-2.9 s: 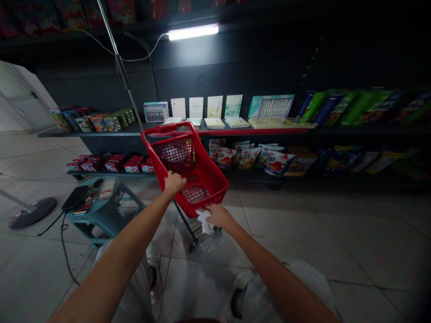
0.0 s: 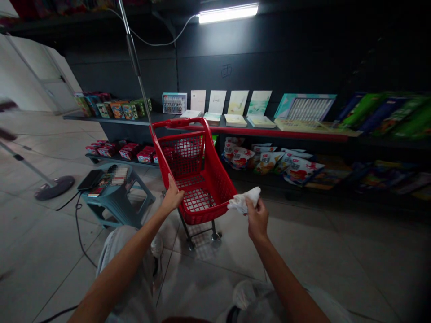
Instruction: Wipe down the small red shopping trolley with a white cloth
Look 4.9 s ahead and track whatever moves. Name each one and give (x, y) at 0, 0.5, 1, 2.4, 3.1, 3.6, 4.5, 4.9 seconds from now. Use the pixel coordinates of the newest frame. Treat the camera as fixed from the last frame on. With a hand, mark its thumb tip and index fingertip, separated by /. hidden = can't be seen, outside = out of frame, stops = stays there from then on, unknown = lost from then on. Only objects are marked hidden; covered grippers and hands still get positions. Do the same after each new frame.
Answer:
small red shopping trolley: (193, 178) (191, 176) (191, 179) (207, 183) (208, 190) (210, 196) (209, 192) (209, 191)
white cloth: (244, 200) (230, 192) (226, 193) (236, 192) (239, 170) (250, 164) (238, 176) (224, 172)
left hand: (184, 193)/(168, 174) (178, 194)/(165, 172) (174, 195)/(166, 171) (182, 199)/(179, 173) (175, 201)/(179, 175) (177, 205)/(181, 178) (178, 202)/(184, 181) (177, 202)/(184, 183)
right hand: (246, 198)/(247, 197) (232, 199)/(233, 190) (227, 199)/(228, 190) (238, 196)/(238, 187) (241, 173)/(240, 167) (250, 168)/(251, 161) (239, 180)/(238, 174) (226, 176)/(224, 170)

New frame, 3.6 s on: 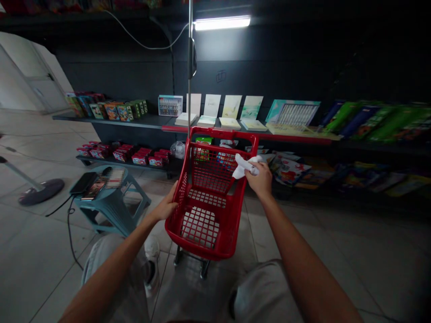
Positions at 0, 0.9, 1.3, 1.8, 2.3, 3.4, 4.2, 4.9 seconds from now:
white cloth: (246, 166) (235, 177) (221, 174) (193, 171) (195, 173) (192, 176) (193, 172) (189, 172)
left hand: (176, 207)/(180, 180) (177, 204)/(182, 183) (177, 204)/(183, 185) (179, 202)/(180, 183) (101, 192)/(98, 185) (98, 206)/(91, 196) (112, 187)/(109, 177) unknown
right hand: (246, 170)/(247, 163) (236, 181)/(235, 176) (224, 178)/(221, 172) (199, 172)/(197, 167) stops

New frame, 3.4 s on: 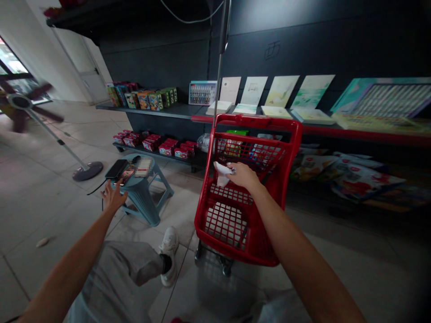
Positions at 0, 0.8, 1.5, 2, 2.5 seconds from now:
small red shopping trolley: (241, 194) (241, 194) (243, 199) (244, 203) (243, 204)
white cloth: (223, 173) (224, 169) (219, 169) (216, 168) (211, 205)
left hand: (126, 192)/(121, 181) (139, 176)/(136, 166) unknown

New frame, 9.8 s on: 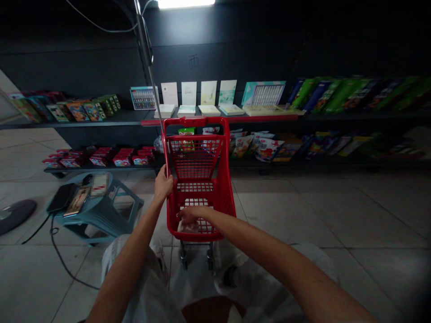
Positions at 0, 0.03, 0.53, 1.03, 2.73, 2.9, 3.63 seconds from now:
white cloth: (188, 225) (188, 225) (183, 178) (188, 181) (190, 183) (189, 186) hidden
left hand: (171, 176)/(168, 163) (171, 176)/(168, 163) (169, 175)/(172, 164) (179, 178)/(179, 182) (183, 177)/(178, 159) (183, 180)/(183, 163) (183, 178)/(184, 166)
right hand: (185, 223)/(180, 221) (184, 222)/(179, 219) (189, 179)/(194, 165) (193, 175)/(192, 166) (203, 169)/(205, 169) (198, 169)/(202, 160) unknown

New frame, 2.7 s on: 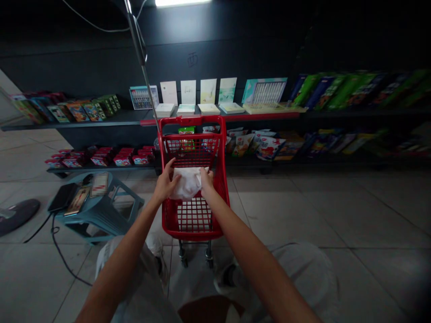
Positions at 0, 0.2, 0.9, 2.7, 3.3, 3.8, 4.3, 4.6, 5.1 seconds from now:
white cloth: (187, 182) (187, 185) hidden (173, 203) (188, 213) (201, 222) (210, 214) (210, 218) (205, 217)
left hand: (181, 176)/(175, 158) (180, 179)/(181, 163) (180, 177)/(182, 165) (180, 177)/(183, 175) (180, 179)/(182, 179) (180, 180)/(184, 181) (204, 209)/(207, 205) (218, 232)/(214, 229) (205, 230)/(202, 231)
right hand: (201, 169)/(203, 168) (196, 169)/(199, 160) unknown

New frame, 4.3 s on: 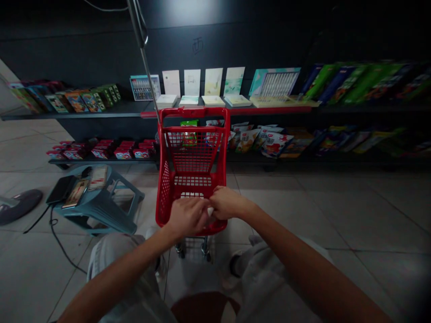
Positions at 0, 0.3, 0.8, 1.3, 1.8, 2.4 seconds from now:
small red shopping trolley: (193, 175) (195, 177) (198, 175) (206, 168) (208, 165) (203, 165)
white cloth: (210, 214) (210, 218) (204, 217) (191, 209) (199, 186) (214, 143)
left hand: (203, 209)/(207, 205) (217, 233)/(214, 230) (204, 230)/(201, 231) (183, 201)/(180, 206) (168, 194)/(167, 198) (177, 199)/(178, 198)
right hand: (213, 212)/(214, 210) (212, 221)/(216, 215) (204, 221)/(211, 219) (192, 214)/(196, 209) (208, 180)/(213, 180) (214, 152)/(211, 146)

